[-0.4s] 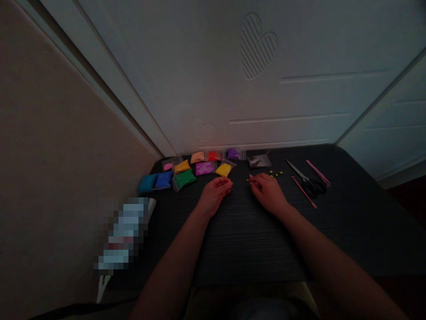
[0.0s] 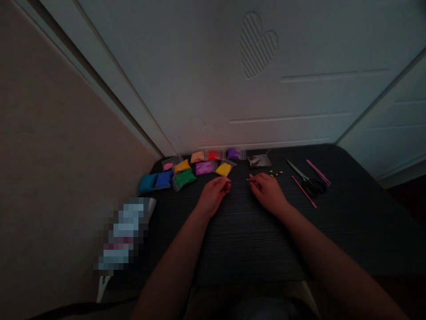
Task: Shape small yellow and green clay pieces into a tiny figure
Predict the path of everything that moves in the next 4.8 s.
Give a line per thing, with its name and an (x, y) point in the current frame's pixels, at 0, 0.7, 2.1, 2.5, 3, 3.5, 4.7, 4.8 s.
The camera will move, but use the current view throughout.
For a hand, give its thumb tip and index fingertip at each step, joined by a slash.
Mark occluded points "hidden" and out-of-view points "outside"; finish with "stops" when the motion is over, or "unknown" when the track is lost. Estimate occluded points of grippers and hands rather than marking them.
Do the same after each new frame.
small yellow clay piece: (228, 180) hidden hidden (237, 190) hidden hidden hidden hidden
left hand: (226, 179)/(230, 181) (231, 183)/(231, 179) (239, 191)/(239, 187) (235, 188)/(239, 185) (176, 175)/(177, 173) (158, 178)/(163, 176) (197, 178)/(199, 177) (196, 177)/(199, 177)
right hand: (253, 184)/(249, 182) (252, 185)/(248, 182) (251, 185)/(247, 182) (249, 188)/(245, 184) (238, 199)/(233, 190) (237, 199)/(233, 191) (244, 192)/(242, 190) (248, 186)/(247, 186)

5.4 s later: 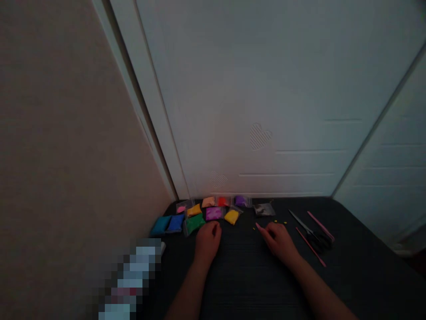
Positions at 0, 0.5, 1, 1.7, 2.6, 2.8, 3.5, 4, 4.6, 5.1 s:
small yellow clay piece: hidden hidden hidden hidden hidden hidden (291, 184) (318, 189) (306, 184) (305, 194)
pink plastic sculpting knife: (260, 228) (262, 230) (264, 235) (262, 232) (262, 230) (267, 236) stops
left hand: (219, 226)/(221, 226) (227, 233)/(230, 235) (228, 239)/(226, 233) (238, 219)/(237, 209) (234, 217)/(233, 204) (236, 217)/(234, 206) (236, 216)/(234, 207) unknown
right hand: (262, 229)/(266, 236) (266, 236)/(266, 229) (267, 252)/(267, 242) (267, 245)/(264, 243) (264, 241)/(262, 237) (263, 241)/(260, 236) (290, 190)/(281, 182) (311, 201)/(315, 191) (308, 190)/(299, 185) (293, 201)/(305, 196)

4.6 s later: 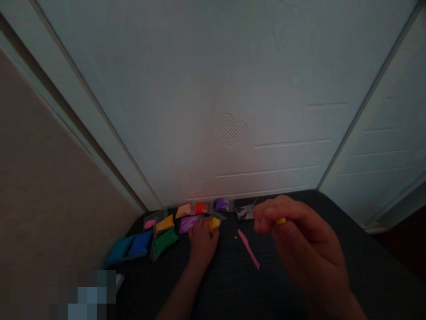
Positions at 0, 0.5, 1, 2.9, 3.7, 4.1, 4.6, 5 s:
small yellow clay piece: (281, 220) (280, 236) (282, 211) (274, 208) (253, 221) (234, 228) (231, 234) (232, 225)
left hand: (215, 227)/(213, 218) (215, 227)/(213, 219) (215, 228)/(214, 219) (216, 231)/(213, 218) (231, 223)/(238, 215) (228, 228)/(235, 222) (227, 232)/(233, 226) (229, 227)/(230, 221)
right hand: (285, 226)/(270, 220) (262, 244)/(281, 236) (278, 221)/(272, 207) (269, 211)/(272, 205) (248, 231)/(247, 216) (233, 238)/(227, 223) (230, 244)/(223, 228) (241, 232)/(236, 212)

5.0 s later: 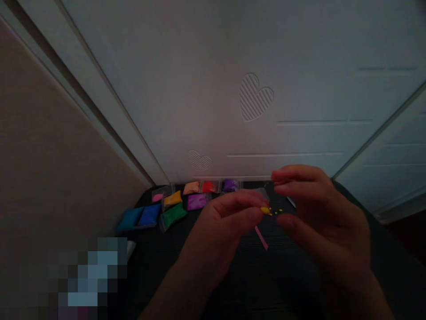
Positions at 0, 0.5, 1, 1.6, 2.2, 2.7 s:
small yellow clay piece: (265, 211) (268, 214) (274, 215) (272, 217) stops
left hand: (260, 212)/(264, 205) (265, 217)/(269, 211) (263, 222)/(267, 206) (266, 221)/(270, 215) (264, 224)/(270, 216) (266, 221)/(269, 216)
right hand: (279, 220)/(279, 195) (278, 221)/(274, 210) (279, 224)/(277, 211) stops

